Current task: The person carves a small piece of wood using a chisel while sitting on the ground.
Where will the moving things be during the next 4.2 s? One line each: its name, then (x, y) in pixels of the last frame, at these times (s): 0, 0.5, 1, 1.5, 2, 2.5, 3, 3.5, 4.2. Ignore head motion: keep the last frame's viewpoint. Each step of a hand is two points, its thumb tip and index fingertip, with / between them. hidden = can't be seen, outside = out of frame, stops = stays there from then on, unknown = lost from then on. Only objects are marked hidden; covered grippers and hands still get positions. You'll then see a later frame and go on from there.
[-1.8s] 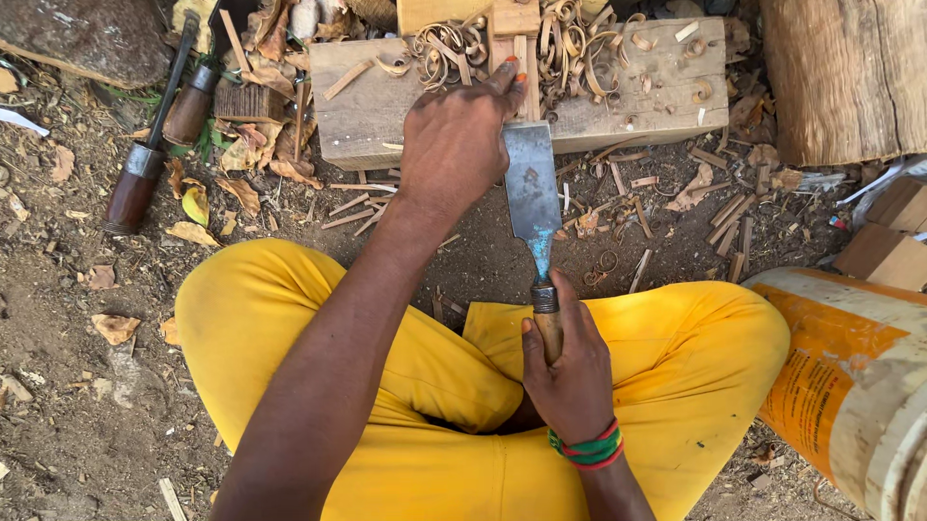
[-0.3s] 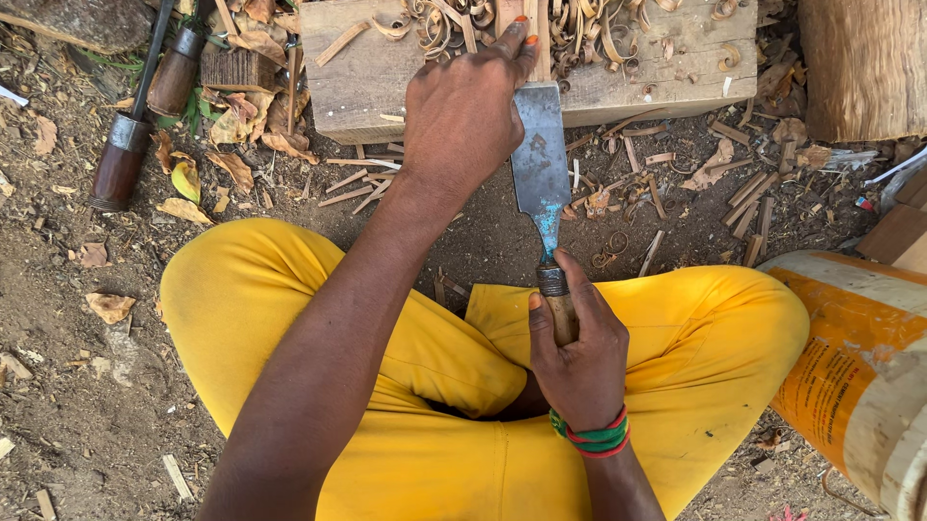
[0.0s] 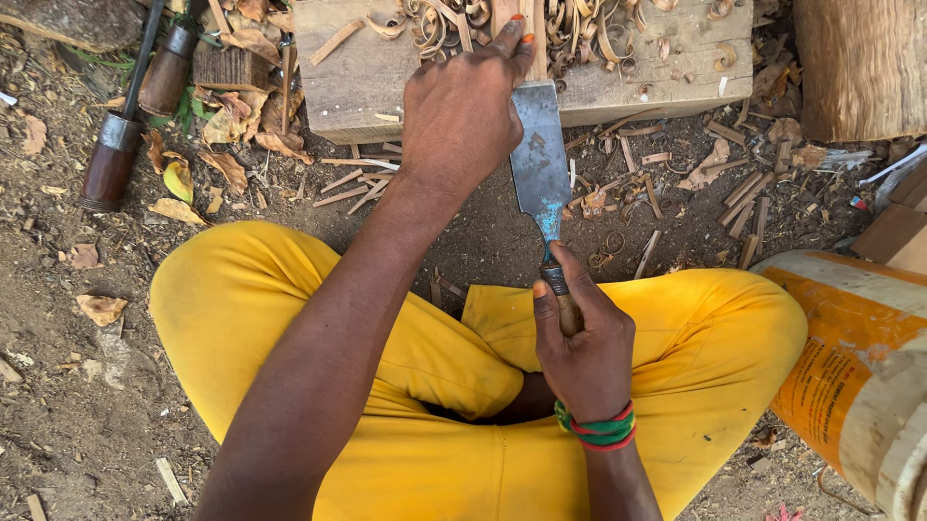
wide flat chisel with wooden handle: (547, 217) (552, 216) (555, 193) (537, 165) (611, 167) (569, 224) (558, 227) (551, 218) (552, 216)
left hand: (489, 99)/(520, 47) (607, 208)/(653, 210) (612, 169)/(654, 153) (580, 158)/(639, 157) (465, 42)/(518, 11) (503, 101)/(528, 43) (484, 89)/(529, 44) (518, 98)/(526, 48) (493, 91)/(527, 44)
right hand: (539, 290)/(558, 249) (547, 292)/(565, 250) (559, 254)/(572, 219) (528, 222)/(546, 173) (574, 270)/(614, 207) (556, 305)/(586, 260) (548, 303)/(573, 257) (543, 302)/(568, 258) (542, 299)/(566, 258)

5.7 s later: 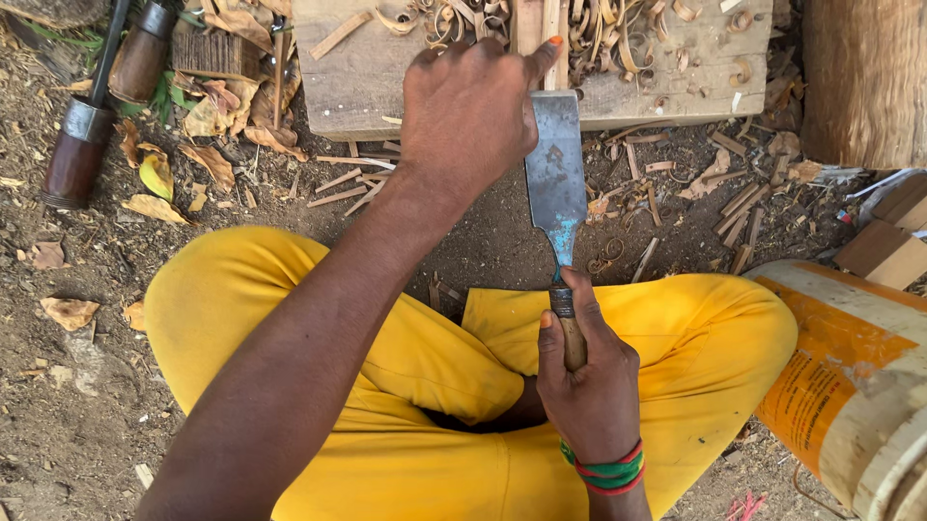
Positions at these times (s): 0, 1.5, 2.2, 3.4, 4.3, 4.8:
wide flat chisel with wooden handle: (561, 232) (611, 250) (589, 242) (559, 239) (562, 244) (547, 141)
left hand: (508, 92)/(549, 45) (535, 112)/(547, 77) (512, 108)/(536, 81) (494, 103)/(539, 68) (621, 256)/(664, 243) (596, 147)/(625, 161)
right hand: (547, 315)/(565, 268) (587, 324)/(606, 283) (564, 321)/(591, 276) (545, 325)/(570, 278) (548, 320)/(556, 294) (538, 220)/(546, 187)

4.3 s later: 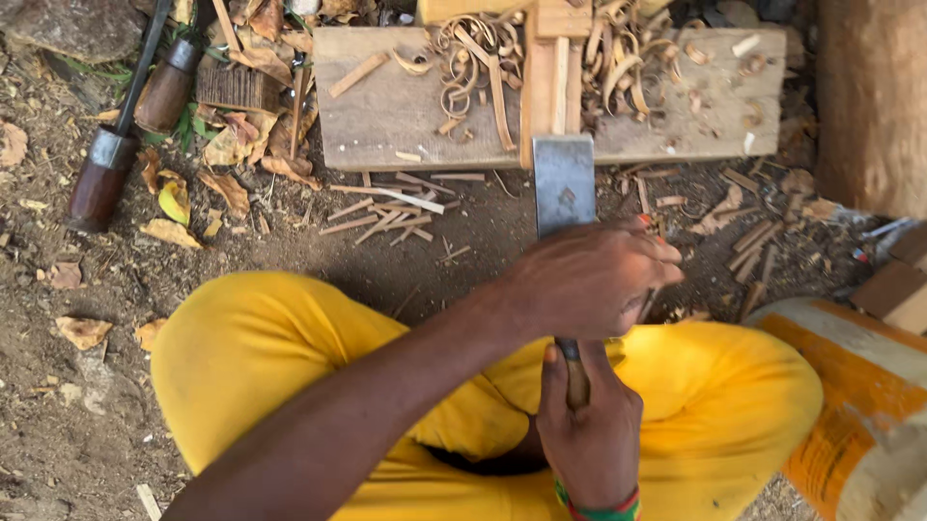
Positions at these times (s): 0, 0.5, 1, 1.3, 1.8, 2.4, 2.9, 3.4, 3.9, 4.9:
wide flat chisel with wooden handle: (568, 275) (554, 174) (656, 248) (620, 245) (588, 254) (587, 255) (562, 260) (555, 260) (557, 260) (558, 248)
small pale wooden strip: (561, 84) (561, 84) (561, 84) (555, 70) (545, 74) (550, 73) (554, 70) (552, 71) (551, 72) (544, 72)
left hand: (627, 288)/(670, 276) (603, 178)/(631, 193) (507, 52)/(545, 24) (520, 141)/(554, 110) (525, 121)/(539, 100) (506, 117)/(539, 95) (505, 132)/(551, 105) (510, 129)/(549, 102) (510, 133)/(546, 102) (526, 158)/(548, 128)
right hand: (553, 352)/(562, 326) (544, 253)/(552, 222) (623, 320)/(646, 273) (597, 320)/(616, 281) (570, 329)/(593, 287) (563, 331)/(594, 286) (547, 342)/(571, 299) (541, 341)/(565, 298) (541, 339)/(564, 297) (548, 325)/(561, 287)

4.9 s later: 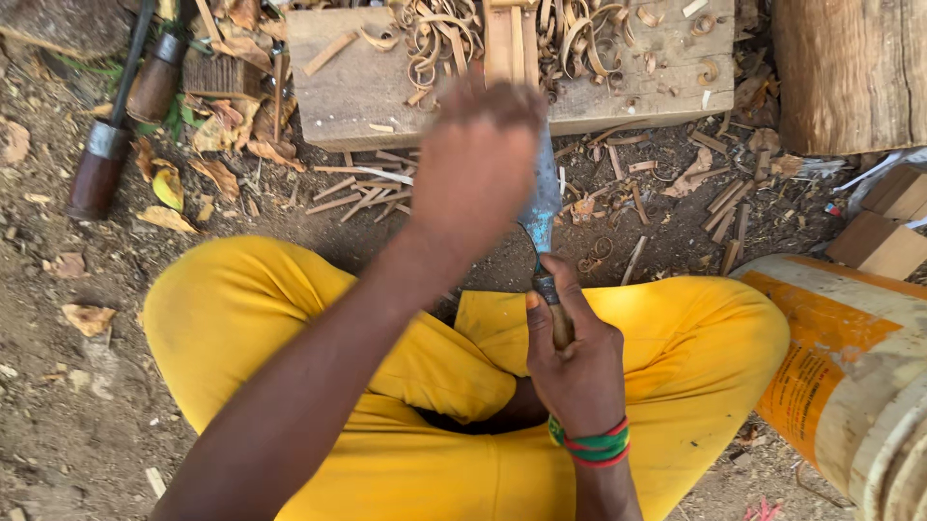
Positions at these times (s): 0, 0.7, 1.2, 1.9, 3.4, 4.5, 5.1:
wide flat chisel with wooden handle: (539, 224) (517, 145) (590, 233) (552, 236) (542, 170) (560, 232) (548, 238)
left hand: (503, 136)/(522, 104) (524, 106)/(529, 88) (466, 63)/(503, 35) (493, 94)/(524, 60) (505, 130)/(524, 66) (498, 102)/(515, 86) (476, 112)/(519, 70)
right hand: (533, 300)/(544, 263) (509, 215)/(526, 167) (560, 319)/(596, 258) (539, 310)/(563, 268) (523, 237)/(550, 183) (542, 307)/(566, 262) (537, 316)/(558, 273)

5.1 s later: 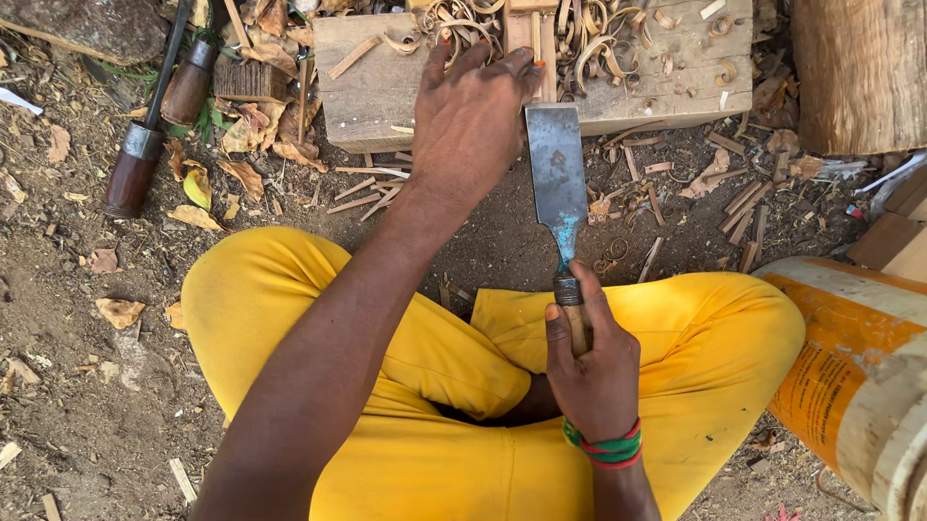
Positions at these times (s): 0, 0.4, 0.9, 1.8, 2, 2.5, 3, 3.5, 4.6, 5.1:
wide flat chisel with wooden handle: (563, 232) (555, 228) (552, 228) (525, 125) (508, 123) (611, 234) (560, 224) (547, 188) (586, 228) (578, 233)
left hand: (495, 113)/(536, 73) (494, 117)/(534, 78) (499, 107)/(534, 76) (524, 100)/(526, 87) (508, 120)/(506, 94) (490, 74)/(521, 38) (503, 96)/(542, 66) (529, 173)/(528, 150) (498, 116)/(528, 87) (490, 109)/(535, 81)
right hand: (552, 307)/(573, 265) (544, 304)/(565, 262) (541, 303)/(561, 258) (511, 207)/(518, 169) (502, 196)/(512, 150) (578, 315)/(617, 258) (551, 299)/(571, 251) (532, 265)/(554, 209) (568, 295)/(595, 260) (566, 303)/(588, 264)

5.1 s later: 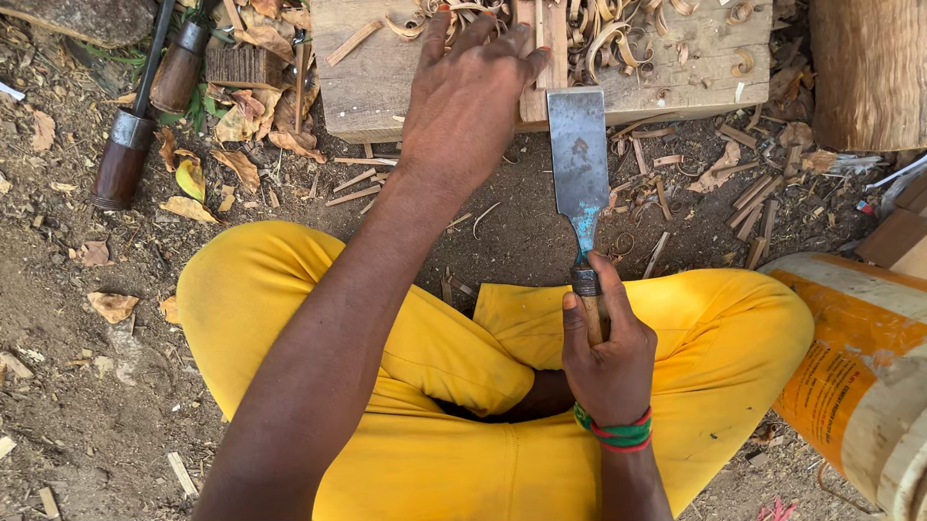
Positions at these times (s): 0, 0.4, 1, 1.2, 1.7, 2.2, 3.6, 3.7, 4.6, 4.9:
wide flat chisel with wooden handle: (582, 224) (566, 219) (577, 229) (578, 230) (578, 228) (583, 229) (571, 222) (571, 222) (557, 137) (580, 140)
left hand: (492, 94)/(540, 64) (504, 97)/(540, 60) (491, 95)/(531, 56) (485, 95)/(530, 59) (491, 92)/(534, 61) (525, 101)/(524, 81) (501, 107)/(545, 67) (507, 115)/(544, 63) (538, 85)/(543, 71) (528, 58)/(553, 15)
right hand: (569, 296)/(592, 257) (555, 296)/(578, 256) (563, 302)/(585, 264) (565, 300)/(586, 262) (566, 300)/(586, 262) (569, 300)/(589, 263) (560, 301)/(579, 255) (559, 302)/(580, 252) (541, 218)/(558, 160) (567, 222)/(583, 174)

